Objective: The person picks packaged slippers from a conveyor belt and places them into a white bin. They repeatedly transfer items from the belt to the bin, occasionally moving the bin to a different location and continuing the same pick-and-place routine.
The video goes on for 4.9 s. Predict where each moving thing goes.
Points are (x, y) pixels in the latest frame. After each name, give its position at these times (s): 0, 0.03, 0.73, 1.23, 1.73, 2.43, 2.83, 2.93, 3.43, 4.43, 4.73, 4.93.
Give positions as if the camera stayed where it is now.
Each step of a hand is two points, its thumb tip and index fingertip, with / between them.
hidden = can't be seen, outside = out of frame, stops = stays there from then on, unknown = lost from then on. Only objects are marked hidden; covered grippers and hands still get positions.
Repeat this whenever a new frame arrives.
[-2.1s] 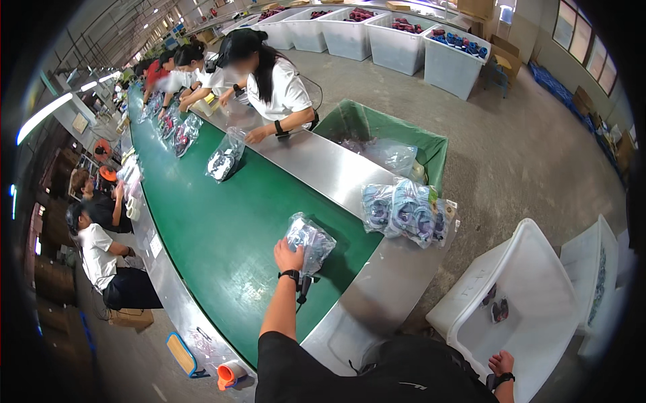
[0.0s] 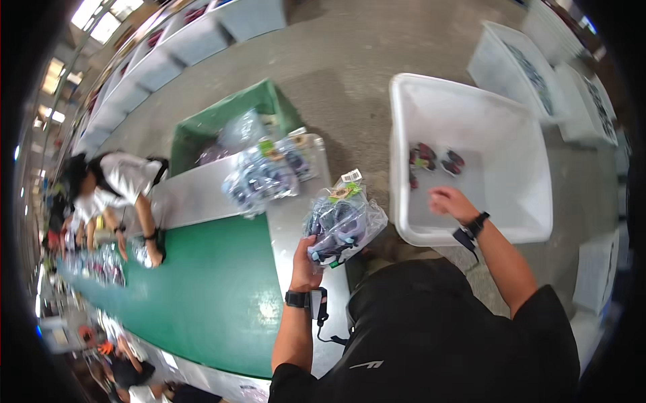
bagged blue-purple slippers: (343, 224) (349, 222) (463, 210) (550, 120) (559, 79) hidden hidden hidden hidden hidden hidden hidden
left hand: (306, 241)/(319, 236) (313, 237)/(326, 233) (421, 208)/(419, 206) (383, 242)/(377, 244) (381, 264)/(371, 264) (355, 268)/(350, 266) (329, 271)/(325, 269) (320, 271)/(317, 268) (313, 266)/(316, 267) stops
right hand: (437, 196)/(432, 197) (436, 193)/(430, 194) (489, 197)/(481, 197) (570, 125)/(564, 130) (555, 118)/(552, 121) (516, 199)/(514, 202) (481, 228)/(480, 232) (474, 230)/(472, 233) (450, 228)/(449, 228) (451, 219)/(452, 219) (447, 219)/(447, 220) (443, 220)/(443, 221)

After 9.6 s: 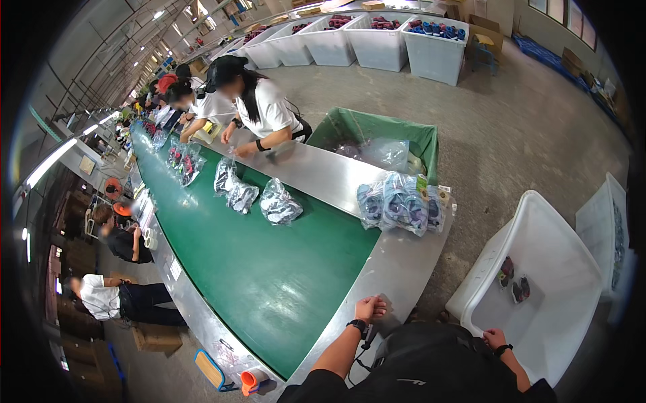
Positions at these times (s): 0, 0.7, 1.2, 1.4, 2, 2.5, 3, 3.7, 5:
bagged black-red slippers: (280, 204) (280, 204) (280, 204) (280, 204) (280, 204) (280, 204) (280, 204) (280, 204) (303, 214)
left hand: (377, 295)/(381, 301) (377, 295)/(382, 300) (378, 295)/(381, 300) (378, 294)/(381, 299) (379, 293)/(384, 297) (380, 292)/(384, 298) (379, 292)/(384, 298) (379, 293)/(384, 298) (321, 229)/(308, 220)
right hand: (485, 333)/(484, 333) (485, 332)/(484, 332) (484, 332)/(484, 331) (484, 332)/(484, 332) (486, 327)/(487, 328) (487, 324)/(487, 325) (488, 326)/(488, 327) (487, 329)/(487, 329) (496, 349)/(495, 349)

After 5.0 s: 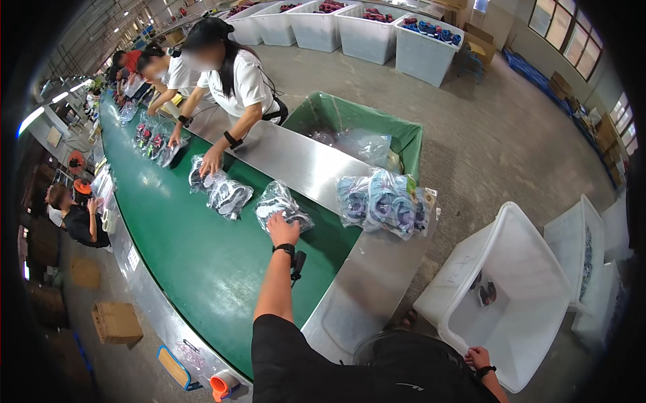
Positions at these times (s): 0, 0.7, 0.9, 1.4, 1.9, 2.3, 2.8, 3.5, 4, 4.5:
bagged black-red slippers: (282, 209) (290, 262) (292, 262) (308, 260) (431, 300) (475, 321) (488, 309) (480, 300) stops
bagged black-red slippers: (229, 197) (229, 197) (229, 197) (229, 197) (229, 197) (229, 197) (229, 197) (229, 197) (229, 197) (263, 205)
left hand: (295, 223)/(281, 212) (274, 286)/(280, 282) (275, 269)/(267, 275) (289, 268)/(306, 273) (419, 297)/(420, 296) (468, 315)/(464, 314) (401, 328)/(392, 322) (364, 326)/(355, 320) (309, 268)/(300, 262) (268, 231)/(252, 215)
right hand: (470, 350)/(469, 350) (463, 347)/(462, 346) (464, 343)/(462, 342) (464, 342)/(462, 340) (468, 311)/(457, 308) (491, 329)/(485, 320) (502, 317)/(496, 320) (474, 345)/(472, 346) (468, 347)/(466, 347) (476, 352)/(478, 350)

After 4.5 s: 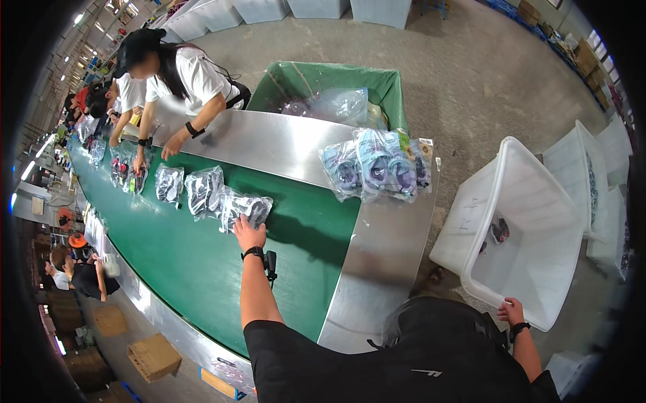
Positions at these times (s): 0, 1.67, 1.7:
bagged black-red slippers: (245, 211) (488, 276) (494, 276)
left hand: (262, 227)/(241, 215) (470, 277)/(461, 252) (478, 276)/(468, 251)
right hand: (504, 302)/(505, 299) (497, 280)/(490, 264) (502, 281)/(495, 265)

